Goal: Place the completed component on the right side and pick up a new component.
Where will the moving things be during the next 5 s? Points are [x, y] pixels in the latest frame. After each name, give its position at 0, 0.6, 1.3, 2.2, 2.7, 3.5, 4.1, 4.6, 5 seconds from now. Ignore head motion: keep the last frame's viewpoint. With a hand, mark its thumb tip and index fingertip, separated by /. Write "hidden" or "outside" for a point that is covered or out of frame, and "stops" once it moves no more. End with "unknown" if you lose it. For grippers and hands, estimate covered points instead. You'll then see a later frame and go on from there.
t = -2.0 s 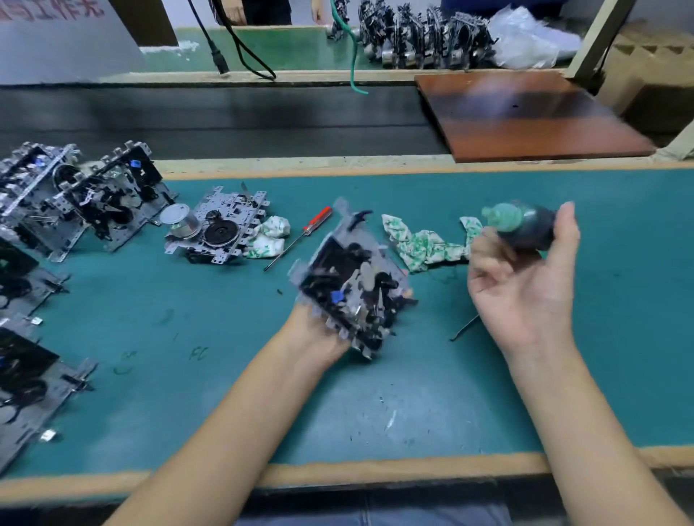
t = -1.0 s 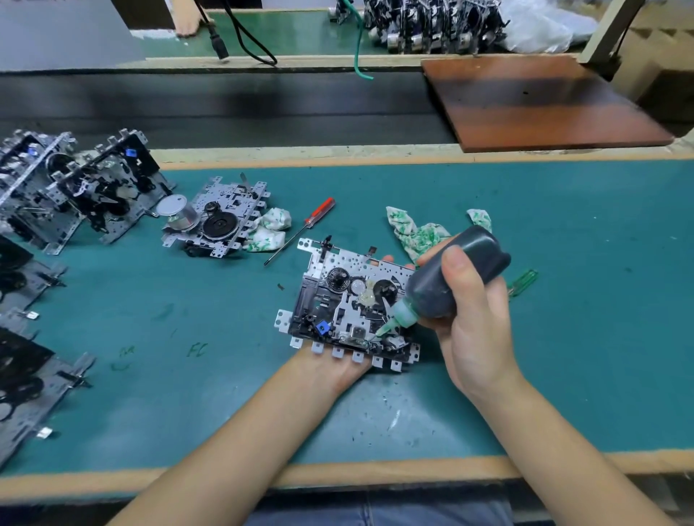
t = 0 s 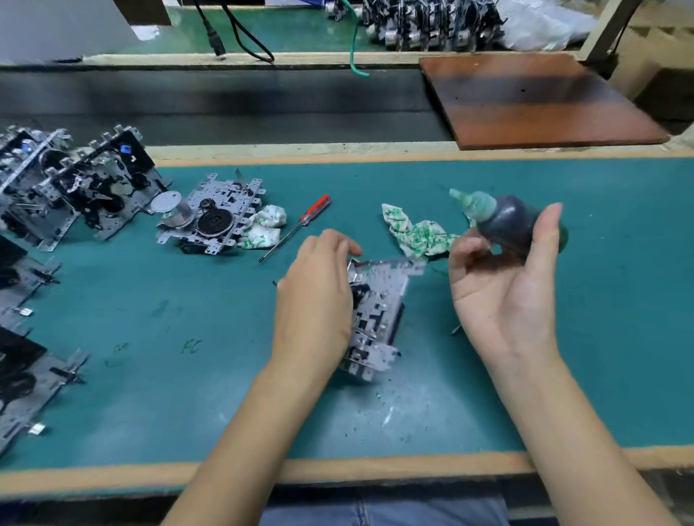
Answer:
metal cassette mechanism: [371, 312] [394, 318] [394, 318] [371, 310] [348, 364] [347, 364] [349, 376] stops
dark lubricant bottle with green nozzle: [514, 223] [430, 251] [320, 222] stops
green-handled screwdriver: [458, 330] [458, 330] [458, 330] [458, 330] [458, 330] hidden hidden [508, 456] [498, 433]
left hand: [337, 237]/[357, 250] [390, 224]/[394, 264] [328, 205]/[321, 187] [286, 227]/[342, 288] [334, 314]/[393, 324] [312, 308]/[382, 325] [312, 315]/[384, 337] [314, 311]/[384, 330] [319, 309]/[388, 332]
right hand: [549, 204]/[507, 212] [393, 259]/[419, 202] [395, 368]/[378, 231] [399, 359]/[316, 348] [466, 323]/[448, 307] [403, 339]/[422, 365] [386, 374]/[419, 442] [385, 375]/[454, 439] [383, 372]/[452, 436]

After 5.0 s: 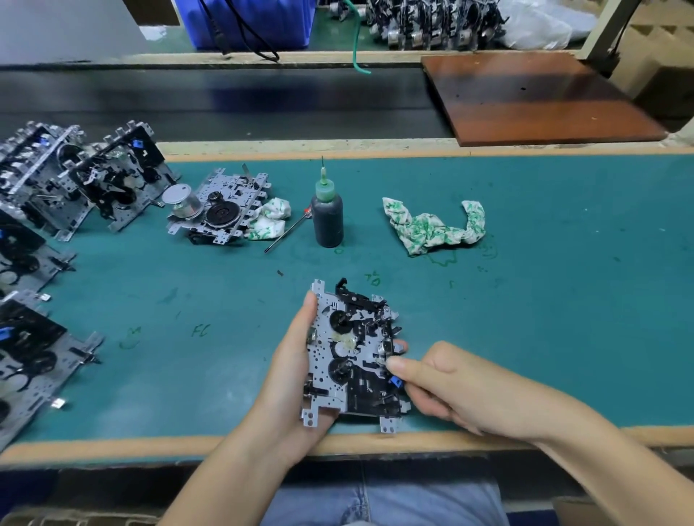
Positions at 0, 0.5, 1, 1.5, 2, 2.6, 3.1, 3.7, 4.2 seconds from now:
metal cassette mechanism: [354, 356] [351, 344] [341, 359] [379, 354] [376, 350] [376, 345] [371, 350] [374, 349] [371, 355]
green-handled screwdriver: [489, 407] [480, 384] [456, 340] stops
left hand: [322, 295]/[387, 317] [284, 276]/[386, 320] [341, 284]/[393, 321] [325, 290]/[292, 341] [359, 396]/[305, 403] [387, 418]/[315, 403] [374, 380]/[309, 400] [356, 367]/[294, 395] [375, 392]/[301, 404]
right hand: [382, 354]/[446, 412] [426, 321]/[444, 376] [421, 346]/[408, 300] [406, 392]/[446, 369] [401, 387]/[446, 371] [401, 381]/[447, 363] [397, 383]/[443, 368] [398, 393]/[446, 374] [393, 395]/[444, 379]

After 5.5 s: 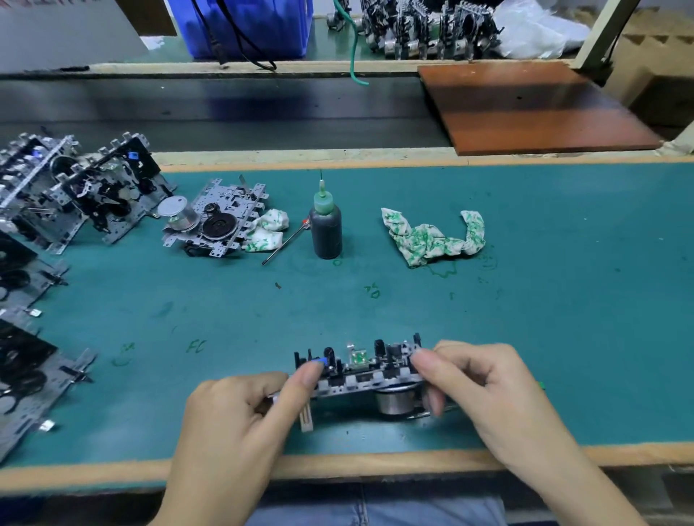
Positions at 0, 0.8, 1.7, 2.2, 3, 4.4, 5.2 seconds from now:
metal cassette mechanism: [363, 377] [372, 372] [375, 372] [381, 374] [381, 377] [368, 371] [356, 379]
left hand: [322, 375]/[283, 429] [382, 359]/[363, 348] [382, 356]/[355, 350] [394, 344]/[353, 348] [390, 345]/[355, 354] [378, 348]/[352, 353] [302, 368]/[297, 375]
right hand: [411, 363]/[430, 414] [380, 388]/[383, 325] [372, 402]/[375, 359] [376, 398]/[380, 359] [384, 409]/[373, 340] [428, 347]/[432, 335] [359, 371]/[395, 348]

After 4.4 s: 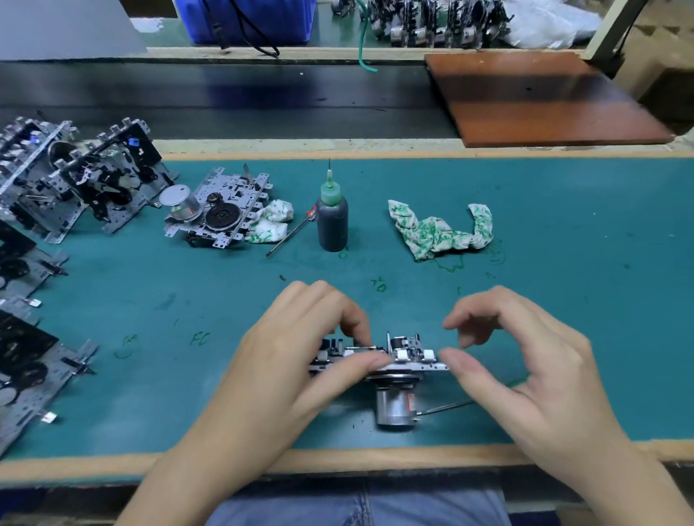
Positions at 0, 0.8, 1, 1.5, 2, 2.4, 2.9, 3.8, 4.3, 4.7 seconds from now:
metal cassette mechanism: [380, 367] [366, 382] [359, 379] [368, 353] [557, 292] [578, 311] [591, 295] [586, 301] [572, 268] outside
left hand: [390, 343]/[362, 347] [311, 363]/[306, 369] [317, 345]/[309, 354] [338, 284]/[339, 283] [535, 203]/[549, 198] [640, 241]/[671, 229] [635, 232]/[656, 216] [604, 222]/[614, 196] [595, 193]/[590, 178] outside
right hand: [442, 343]/[444, 330] [370, 366]/[405, 343] [359, 348]/[402, 338] [379, 293]/[428, 294] [573, 236]/[611, 276] [604, 305]/[585, 340] [623, 290]/[605, 331] [620, 308]/[582, 352] [598, 248]/[588, 274] outside

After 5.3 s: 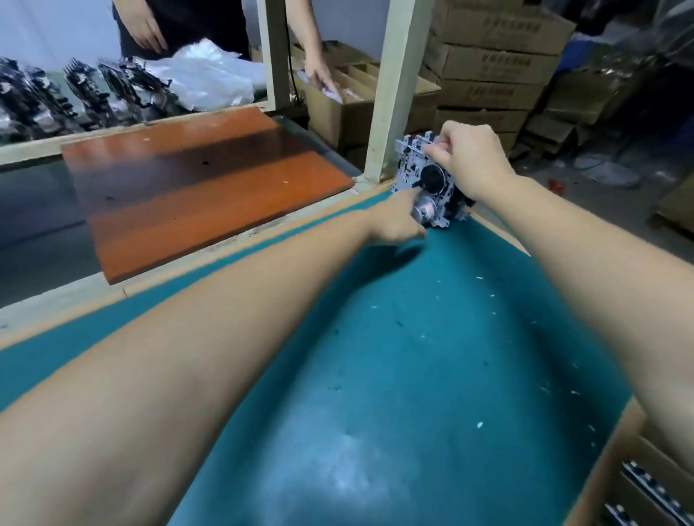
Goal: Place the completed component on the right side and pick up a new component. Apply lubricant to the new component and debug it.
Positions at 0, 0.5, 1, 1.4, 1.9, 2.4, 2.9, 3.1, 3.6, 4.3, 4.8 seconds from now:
left hand: [423, 228]/[415, 186] [332, 259]/[344, 275] unknown
right hand: [426, 143]/[442, 151] [314, 204]/[332, 218] unknown

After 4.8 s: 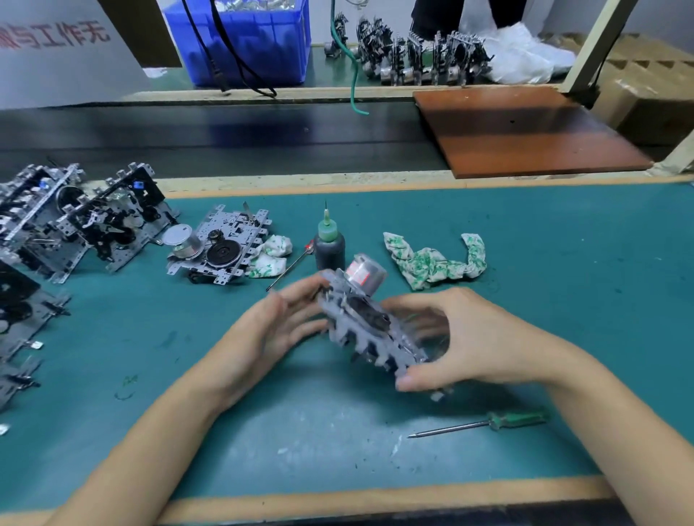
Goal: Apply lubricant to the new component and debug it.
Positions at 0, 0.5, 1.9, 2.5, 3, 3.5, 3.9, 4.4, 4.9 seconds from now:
green-handled screwdriver: [483, 423] [483, 423] [441, 377] [446, 388] [448, 392] [444, 386] [441, 390] [458, 398] [471, 408]
metal cassette mechanism: [377, 328] [349, 346] [344, 341] [343, 342] [343, 343] [344, 345] [344, 346] stops
left hand: [292, 301]/[341, 278] [302, 280]/[407, 317] [313, 283]/[386, 314] [313, 285]/[385, 313] [313, 286]/[385, 312] [313, 285]/[385, 313] [314, 287]/[385, 317] [316, 289]/[384, 318] [318, 293]/[382, 320]
right hand: [395, 386]/[370, 323] [417, 397]/[424, 382] [384, 344]/[403, 390] [381, 346]/[406, 391] [376, 349]/[407, 396] [378, 343]/[402, 395] [379, 353]/[403, 405] [377, 348]/[432, 399] [374, 350]/[438, 396]

